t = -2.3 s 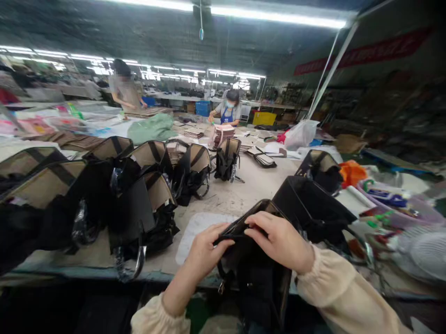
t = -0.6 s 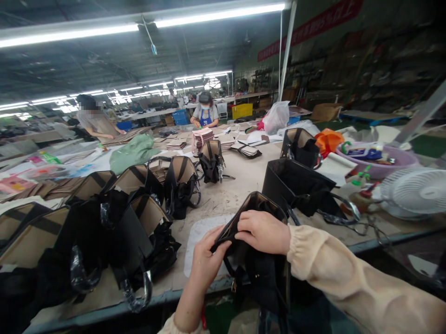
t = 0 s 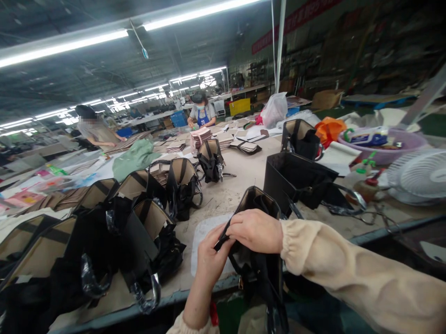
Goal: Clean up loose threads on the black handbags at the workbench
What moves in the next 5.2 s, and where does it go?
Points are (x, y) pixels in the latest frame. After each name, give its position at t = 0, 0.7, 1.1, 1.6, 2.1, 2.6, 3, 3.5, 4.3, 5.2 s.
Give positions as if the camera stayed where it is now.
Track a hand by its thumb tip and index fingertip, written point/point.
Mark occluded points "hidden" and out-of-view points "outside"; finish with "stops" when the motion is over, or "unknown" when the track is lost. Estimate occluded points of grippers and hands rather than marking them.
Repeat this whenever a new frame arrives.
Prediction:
black handbag with tan interior: (256, 257) (256, 256) (256, 256) (260, 253) (260, 249) (260, 249) (260, 251) (261, 249) (265, 244) (258, 240)
left hand: (232, 240)/(232, 227) (229, 238)/(229, 228) (229, 238)/(230, 229) (229, 238)/(229, 229) (229, 238)/(230, 230) (230, 238)/(231, 230) (230, 238)/(232, 231) (234, 230)/(236, 227) (233, 228)/(234, 231) (231, 219)/(231, 218)
right hand: (233, 235)/(230, 236) (233, 230)/(236, 232) (233, 229)/(237, 231) (237, 232)/(239, 225) (238, 223)/(243, 224) (237, 221)/(242, 220) (236, 222)/(242, 221) (238, 220)/(243, 221) (244, 214)/(248, 215) (239, 208)/(243, 209)

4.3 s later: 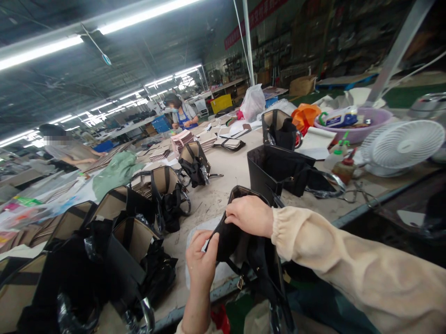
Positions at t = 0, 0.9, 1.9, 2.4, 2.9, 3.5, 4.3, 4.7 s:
black handbag with tan interior: (251, 247) (244, 243) (237, 240) (237, 239) (239, 233) (241, 231) (242, 233) (241, 229)
left hand: (216, 236)/(219, 238) (214, 226)/(215, 225) (212, 224)/(213, 227) (214, 223)/(217, 218) (215, 216)/(216, 223) (216, 218)/(217, 226) (223, 212)/(222, 211) (221, 208)/(220, 215)
right hand: (227, 219)/(231, 218) (220, 213)/(226, 213) (218, 210)/(223, 210) (218, 210)/(222, 209) (223, 203)/(226, 204) (223, 204)/(228, 204) (223, 203)/(223, 202) (229, 197)/(225, 194)

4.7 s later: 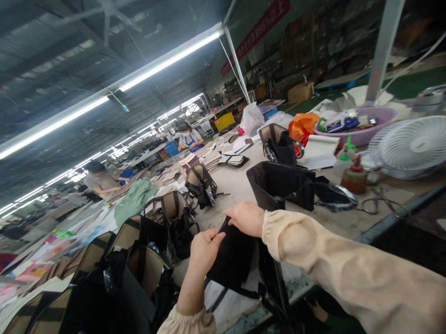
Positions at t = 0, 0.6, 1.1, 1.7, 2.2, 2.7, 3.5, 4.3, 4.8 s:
left hand: (223, 234)/(223, 241) (224, 235)/(222, 246) (223, 234)/(221, 244) (224, 233)/(222, 243) (225, 227)/(226, 233) (226, 225)/(224, 236) (226, 225)/(223, 236) (228, 220)/(228, 225) (228, 218)/(227, 224)
right hand: (230, 222)/(226, 218) (230, 220)/(231, 221) (230, 221)/(228, 219) (229, 220)/(231, 220) (229, 219)/(231, 219) (234, 212)/(227, 206) (233, 212)/(235, 213) (231, 211)/(236, 213) (236, 208)/(235, 208)

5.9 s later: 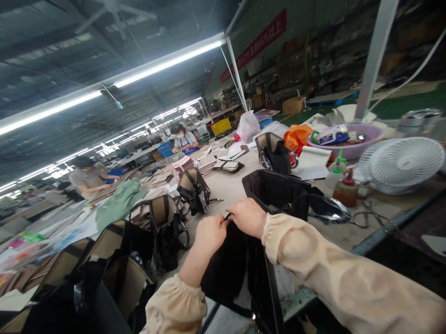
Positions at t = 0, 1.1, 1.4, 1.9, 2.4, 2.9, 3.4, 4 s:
black handbag with tan interior: (240, 267) (245, 268) (246, 276) (246, 275) (245, 277) (248, 275) (248, 290) outside
left hand: (227, 220)/(223, 227) (231, 219)/(227, 228) (216, 221)/(224, 239) (217, 245)/(213, 257) (210, 241)/(216, 258) (217, 253)/(209, 272) (212, 268)/(213, 278) outside
right hand: (230, 217)/(228, 215) outside/(335, 321) outside/(345, 330) outside outside outside/(325, 326) outside/(285, 286) (273, 290)/(272, 291)

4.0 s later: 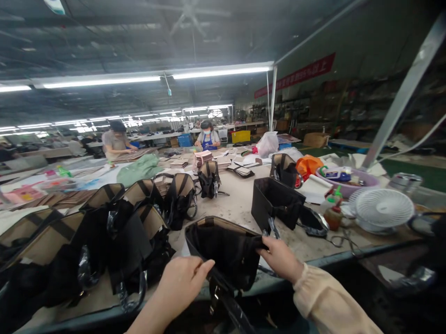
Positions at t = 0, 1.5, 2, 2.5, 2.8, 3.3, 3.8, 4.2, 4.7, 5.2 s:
black handbag with tan interior: (224, 256) (228, 246) (226, 247) (225, 248) (226, 248) (225, 246) stops
left hand: (210, 261)/(203, 277) (234, 229)/(233, 234) (233, 227)/(232, 233) (235, 225)/(232, 230) (235, 224)/(232, 229) (234, 223)/(231, 228) (232, 222)/(228, 228) (230, 219)/(227, 225) stops
right hand: (259, 248)/(258, 250) (247, 234)/(244, 231) (248, 232)/(247, 235) (249, 230)/(249, 236) (248, 229)/(250, 237) (243, 230)/(244, 229) (244, 225)/(247, 231) (246, 223)/(248, 229) (244, 222)/(248, 229) (239, 224)/(244, 226)

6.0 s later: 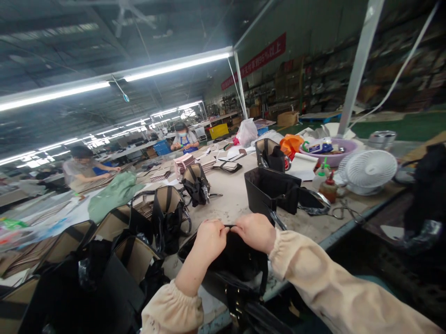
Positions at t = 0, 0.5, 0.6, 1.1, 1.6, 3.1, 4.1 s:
black handbag with tan interior: (229, 264) (229, 272) (230, 271) (236, 269) (235, 268) (233, 272) (232, 273)
left hand: (227, 229)/(224, 237) (226, 240)/(224, 246) (224, 240)/(220, 248) (223, 230)/(220, 235) (224, 226)/(219, 231) stops
right hand: (232, 228)/(242, 232) (233, 233)/(241, 237) (235, 232)/(243, 236) (242, 230)/(249, 235) (242, 231)/(253, 237) (241, 232)/(254, 239) (231, 232)/(246, 237)

